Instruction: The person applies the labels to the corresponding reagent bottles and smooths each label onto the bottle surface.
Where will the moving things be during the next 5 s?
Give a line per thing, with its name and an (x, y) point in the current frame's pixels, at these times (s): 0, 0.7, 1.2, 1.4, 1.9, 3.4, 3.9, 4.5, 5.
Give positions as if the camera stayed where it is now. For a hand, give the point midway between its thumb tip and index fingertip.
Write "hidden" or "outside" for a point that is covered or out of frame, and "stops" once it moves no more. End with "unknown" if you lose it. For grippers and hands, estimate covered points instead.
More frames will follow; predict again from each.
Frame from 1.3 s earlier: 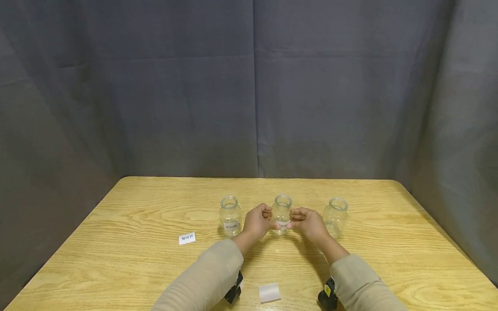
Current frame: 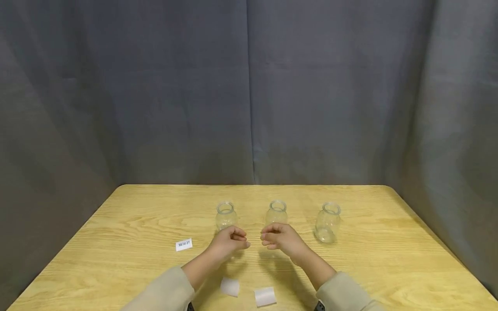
white printed label: (184, 245) (184, 245) (184, 245) (184, 245) (184, 245) (185, 241) (194, 244) (214, 244) (227, 237)
left hand: (249, 235) (211, 238) (187, 235) (181, 233) (177, 237) (184, 233) (194, 230) (213, 232) (227, 237)
right hand: (263, 230) (231, 237) (216, 237) (211, 236) (203, 234) (199, 232) (202, 233) (217, 239) (229, 229)

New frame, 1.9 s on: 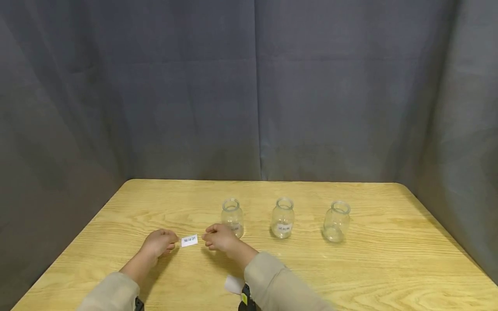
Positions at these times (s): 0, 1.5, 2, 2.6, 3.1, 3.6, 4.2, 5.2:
white printed label: (189, 241) (190, 238) (199, 241) (219, 242) (232, 235) (241, 239) (255, 240) (263, 249)
left hand: (183, 233) (190, 229) (199, 227) (218, 229) (232, 235) (240, 231) (248, 234) (256, 245)
right hand: (208, 230) (204, 229) (207, 230) (222, 236) (234, 227) (247, 229) (259, 230) (267, 238)

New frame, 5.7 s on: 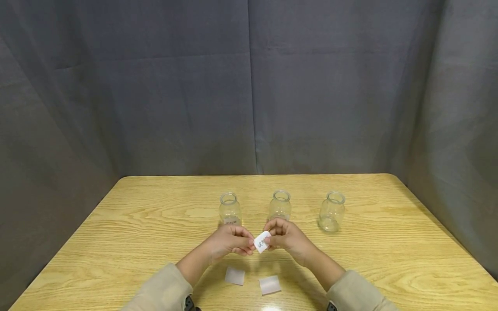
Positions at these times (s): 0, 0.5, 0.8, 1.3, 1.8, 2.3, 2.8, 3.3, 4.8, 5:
white printed label: (262, 242) (263, 243) (264, 242) (263, 235) (263, 238) (268, 241) (278, 250) (292, 249) (309, 246) (310, 245)
blank label backing paper: hidden hidden hidden hidden hidden (264, 240) (267, 248) (279, 256) (304, 293) (304, 293)
left hand: (255, 237) (256, 236) (257, 236) (259, 232) (262, 234) (262, 235) (266, 236) (275, 243) (299, 232) (299, 230)
right hand: (264, 231) (266, 232) (268, 230) (270, 229) (264, 233) (268, 233) (277, 240) (293, 241) (305, 234) (307, 233)

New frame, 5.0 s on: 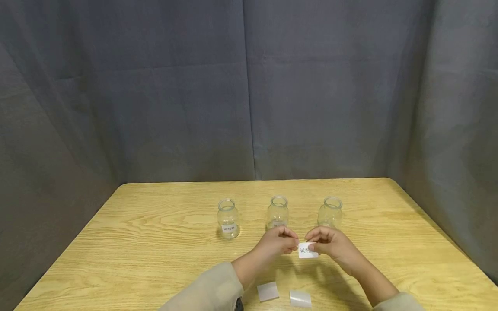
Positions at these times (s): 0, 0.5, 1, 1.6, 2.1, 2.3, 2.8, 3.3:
white printed label: (308, 251) (314, 249) (323, 239) (331, 234) (332, 230) stops
left hand: (296, 235) (307, 239) (313, 230) (320, 228) (322, 224) (322, 223) (322, 221) (321, 216)
right hand: (305, 238) (311, 238) (325, 234) (332, 227) (334, 225) (334, 224) (333, 222) (333, 215)

